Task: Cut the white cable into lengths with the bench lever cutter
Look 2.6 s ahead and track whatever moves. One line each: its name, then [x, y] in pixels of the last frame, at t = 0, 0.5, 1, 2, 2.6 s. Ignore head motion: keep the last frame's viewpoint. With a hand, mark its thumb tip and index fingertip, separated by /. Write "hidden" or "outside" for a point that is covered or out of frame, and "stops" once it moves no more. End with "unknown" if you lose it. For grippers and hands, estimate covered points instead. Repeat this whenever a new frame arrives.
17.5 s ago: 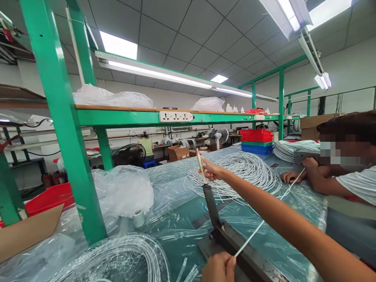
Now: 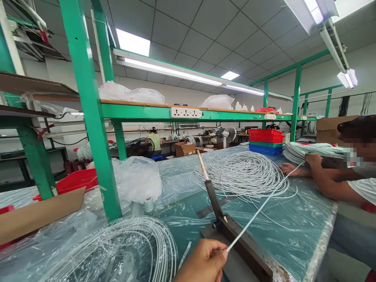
cutter lever with wooden handle: [209, 183] [209, 183] [209, 183] [211, 181] [221, 183]
white cable strand: [263, 206] [261, 210] [263, 212] [252, 216] [264, 216]
left hand: [224, 251]/[229, 253] [217, 244]/[223, 252] [224, 248]/[223, 257] [224, 235]/[225, 251] [229, 243]/[234, 259]

